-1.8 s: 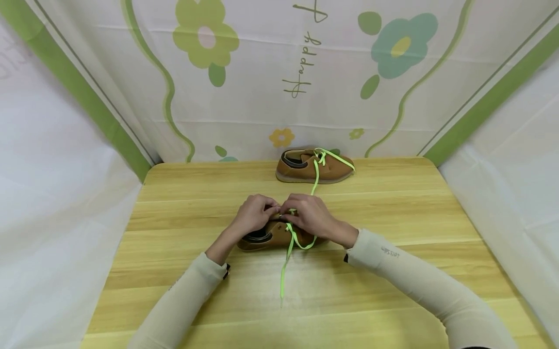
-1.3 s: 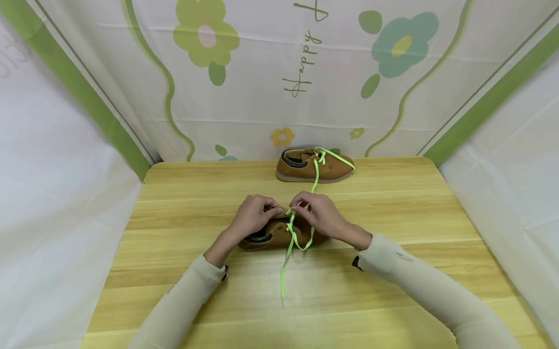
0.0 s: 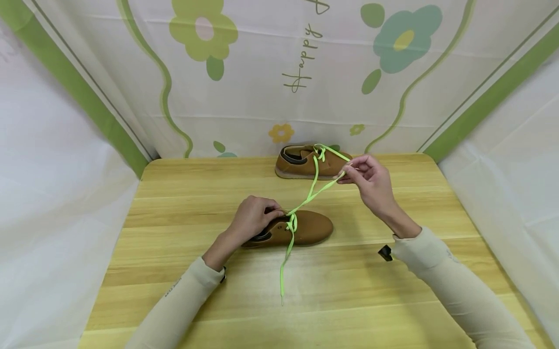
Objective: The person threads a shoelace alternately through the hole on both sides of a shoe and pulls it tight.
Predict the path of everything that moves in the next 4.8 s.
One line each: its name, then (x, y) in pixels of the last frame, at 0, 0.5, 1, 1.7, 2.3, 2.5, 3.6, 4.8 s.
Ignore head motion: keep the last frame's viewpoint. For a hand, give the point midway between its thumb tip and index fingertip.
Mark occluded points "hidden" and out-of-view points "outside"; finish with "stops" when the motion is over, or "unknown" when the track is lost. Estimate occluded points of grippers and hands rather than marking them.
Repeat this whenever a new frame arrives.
neon green shoelace: (293, 222) (292, 221) (292, 222) (292, 224) (292, 224) (292, 225) (291, 246) (294, 248)
left hand: (284, 215) (283, 216) (283, 216) (276, 215) (274, 235) (273, 236) (277, 239) (274, 234)
right hand: (347, 168) (364, 159) (345, 168) (317, 191) (300, 206) (297, 210) (284, 225) (281, 231)

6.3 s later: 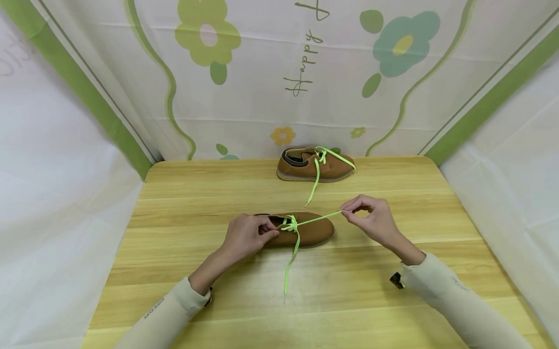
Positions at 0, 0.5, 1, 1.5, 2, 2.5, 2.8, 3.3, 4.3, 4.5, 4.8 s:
neon green shoelace: (294, 225) (295, 225) (295, 229) (295, 240) (291, 232) (292, 231) (292, 231) (292, 230) (291, 229) (290, 229) (284, 232)
left hand: (277, 236) (276, 235) (277, 234) (275, 223) (273, 215) stops
right hand: (347, 214) (359, 210) (351, 217) (322, 239) (289, 263) (276, 280) (275, 288) (283, 297) (283, 276) (287, 262) (292, 235)

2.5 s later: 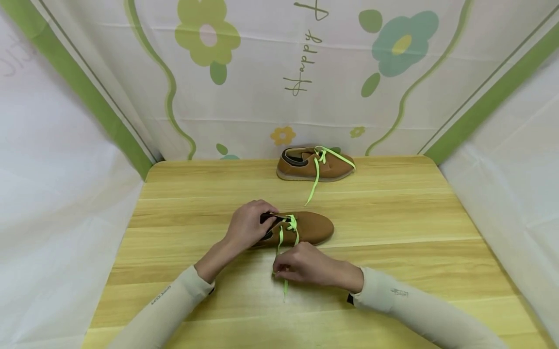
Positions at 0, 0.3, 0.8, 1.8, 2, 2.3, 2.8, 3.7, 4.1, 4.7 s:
right hand: (276, 279) (275, 287) (283, 296) (283, 274) (286, 261) (292, 234) (292, 216) (288, 219) (285, 217) (279, 218)

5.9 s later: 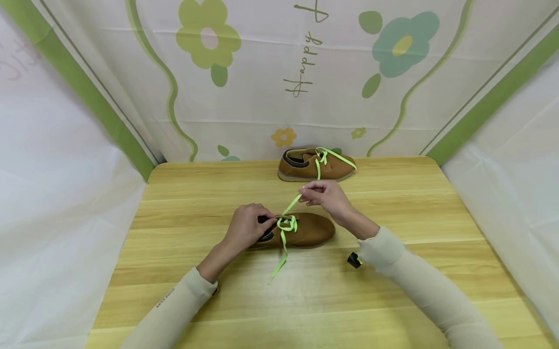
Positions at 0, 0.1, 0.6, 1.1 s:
right hand: (300, 192) (308, 190) (331, 190) (345, 196)

